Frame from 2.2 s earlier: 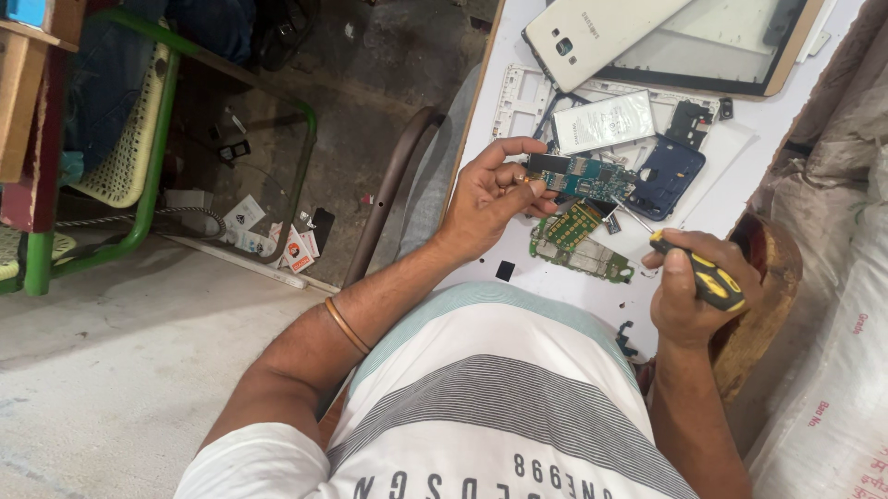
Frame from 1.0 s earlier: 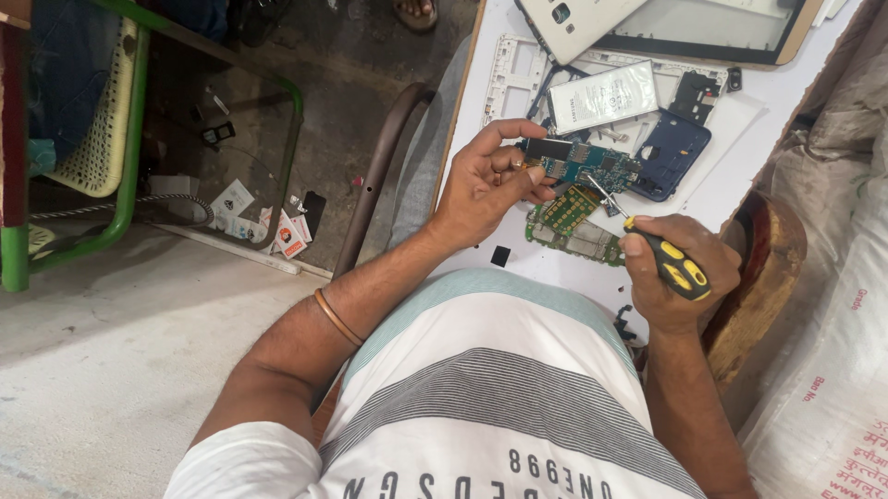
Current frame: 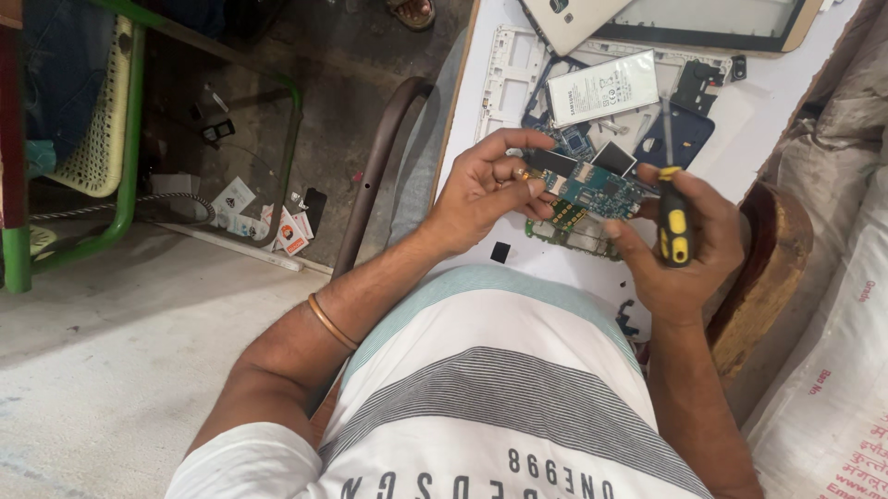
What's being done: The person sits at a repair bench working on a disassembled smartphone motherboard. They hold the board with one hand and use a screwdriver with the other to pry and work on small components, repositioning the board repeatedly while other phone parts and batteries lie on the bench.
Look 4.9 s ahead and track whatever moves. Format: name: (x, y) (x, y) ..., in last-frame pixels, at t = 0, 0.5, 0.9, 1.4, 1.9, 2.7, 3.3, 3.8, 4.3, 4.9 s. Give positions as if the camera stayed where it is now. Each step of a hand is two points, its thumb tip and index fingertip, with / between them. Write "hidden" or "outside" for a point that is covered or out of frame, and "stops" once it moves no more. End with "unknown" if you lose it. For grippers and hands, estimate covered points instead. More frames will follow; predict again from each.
teal smartphone motherboard: (586, 186) (592, 187) (592, 192) (596, 187) (589, 185) (589, 168) (591, 173) (588, 173) stops
yellow and black screwdriver: (672, 205) (668, 206) (665, 211) (666, 212) (655, 208) (666, 195) (663, 195) (659, 195) stops
left hand: (536, 186)/(548, 144) (549, 203)/(560, 143) (548, 206)/(565, 150) (548, 190)/(565, 144) (546, 182)/(564, 149) (542, 168)/(557, 134) (541, 175)/(561, 141) (540, 166)/(561, 142) (543, 171)/(561, 147) (542, 174)/(561, 152)
right hand: (612, 219)/(677, 180) (608, 225)/(668, 186) (607, 227)/(668, 185) (608, 221)/(667, 183) (599, 217)/(656, 178) (617, 204)/(671, 162) (613, 206)/(669, 163) (613, 207)/(666, 161) (612, 204)/(662, 160) (610, 201)/(658, 155)

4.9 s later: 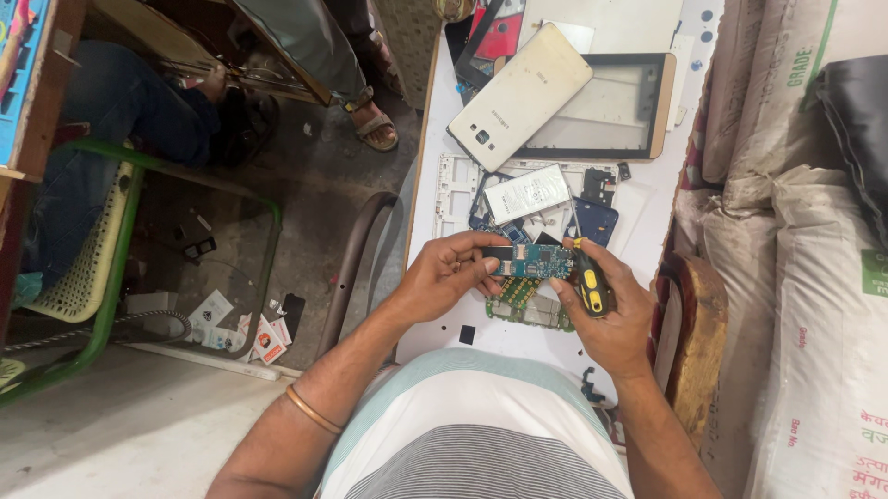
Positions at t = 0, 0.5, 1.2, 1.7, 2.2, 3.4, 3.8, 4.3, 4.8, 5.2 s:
teal smartphone motherboard: (527, 261) (524, 244) (516, 234) (518, 237) (522, 238) (522, 242) (522, 244) (525, 242) (521, 237) (519, 235)
yellow and black screwdriver: (587, 272) (597, 270) (585, 302) (589, 301) (588, 301) (597, 302) (579, 299) (583, 306) (567, 308) (581, 307)
left hand: (494, 265)/(507, 246) (487, 251)/(497, 231) (482, 247)/(490, 225) (483, 249)/(491, 226) (486, 251)/(493, 229) (489, 253)/(497, 230) (491, 253)/(499, 232) (490, 252)/(498, 229) (489, 248)/(497, 227) (486, 245)/(495, 224)
right hand: (553, 283)/(583, 242) (565, 280)/(596, 243) (563, 298)/(571, 277) (568, 296)/(575, 277) (565, 297)/(574, 277) (573, 294)/(581, 276) (556, 293)/(566, 273) (559, 298)/(568, 278) (545, 301)/(550, 283) (559, 297)/(567, 280)

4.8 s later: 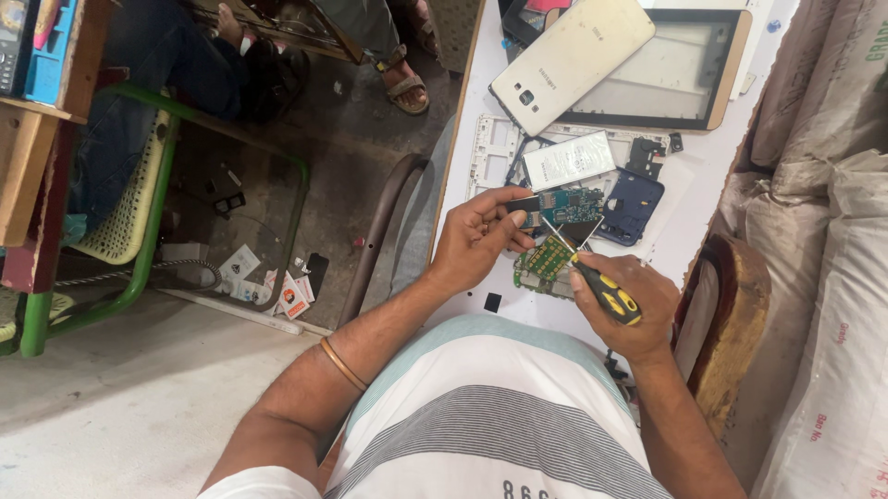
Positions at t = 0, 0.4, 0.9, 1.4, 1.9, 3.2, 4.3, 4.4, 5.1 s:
yellow and black screwdriver: (598, 283) (613, 283) (632, 279) (649, 272) (637, 276) (645, 272) (655, 283) (655, 281) (672, 253)
right hand: (575, 275)/(583, 256) (591, 271)/(602, 254) (608, 266)/(621, 248) (625, 257)/(638, 240) (612, 262)/(627, 247) (619, 260)/(632, 244) (630, 266)/(644, 251) (629, 265)/(641, 250) (644, 246)/(670, 224)

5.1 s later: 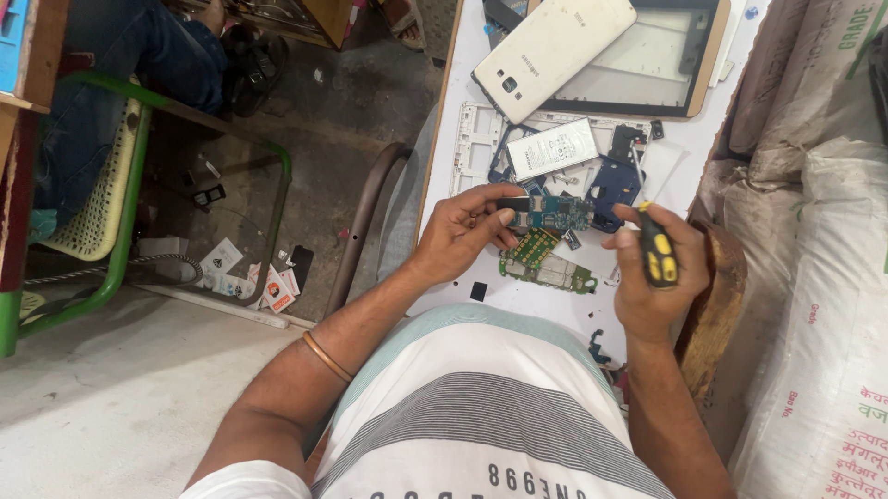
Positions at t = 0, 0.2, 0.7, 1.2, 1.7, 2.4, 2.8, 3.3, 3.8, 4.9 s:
teal smartphone motherboard: (544, 212) (548, 219) (552, 230) (548, 234) (544, 237) (546, 235) (546, 232) (545, 233) (545, 232) (579, 254)
yellow and black screwdriver: (652, 240) (629, 239) (611, 236) (608, 239) (603, 243) (600, 240) (600, 239) (599, 239) (599, 238) hidden
left hand: (507, 217)/(520, 193) (512, 221)/(525, 198) (513, 223)/(530, 202) (517, 256)/(534, 214) (514, 257)/(534, 216) (514, 236)/(534, 218) (515, 233)/(536, 215) (514, 234)/(533, 218) (513, 235)/(530, 217) (578, 228)/(604, 189)
right hand: (625, 234)/(650, 212) (597, 237)/(627, 210) (567, 257)/(606, 210) (565, 260)/(603, 215) (561, 262)/(597, 215) (562, 259)/(594, 211) (562, 257)/(595, 209) (559, 255)/(593, 209) (559, 256)/(592, 211) (588, 255)/(580, 255)

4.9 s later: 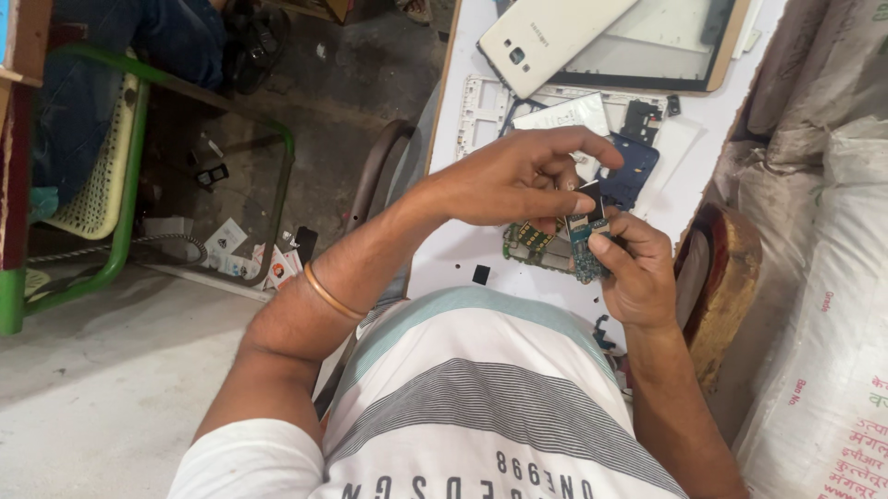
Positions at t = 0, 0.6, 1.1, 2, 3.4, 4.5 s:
teal smartphone motherboard: (587, 237) (583, 231) (575, 229) (584, 224) (577, 223) (519, 167)
left hand: (587, 209)/(615, 167) (564, 221)/(597, 174) (555, 223)/(587, 178) (554, 211)/(576, 187) (556, 189)/(564, 201) (488, 140)/(501, 150)
right hand: (596, 238)/(588, 238) (597, 238)/(581, 239) (592, 238)/(575, 241) (594, 230)/(582, 234) (587, 231)/(579, 241) (596, 279)/(593, 241)

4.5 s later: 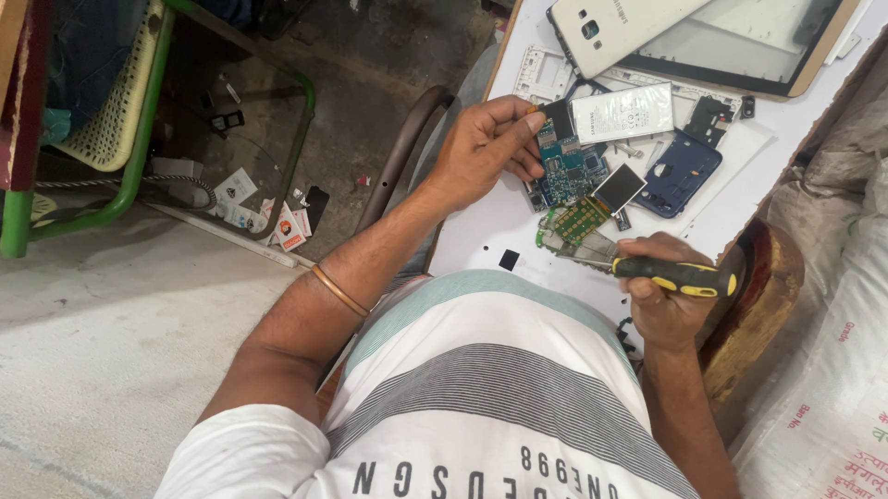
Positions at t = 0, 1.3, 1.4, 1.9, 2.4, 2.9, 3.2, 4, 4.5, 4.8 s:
yellow and black screwdriver: (660, 273) (606, 251) (610, 252) (611, 253) (621, 259) (641, 258) (635, 254) (628, 254) (612, 256) (625, 255)
right hand: (627, 279)/(629, 239) (582, 245)/(596, 218) (584, 244)/(597, 220) (585, 242)/(600, 217) (593, 248)/(605, 225) (612, 242)/(625, 221) (609, 242)/(624, 221) (604, 244)/(618, 218) (586, 245)/(600, 220) (602, 246)/(614, 221)

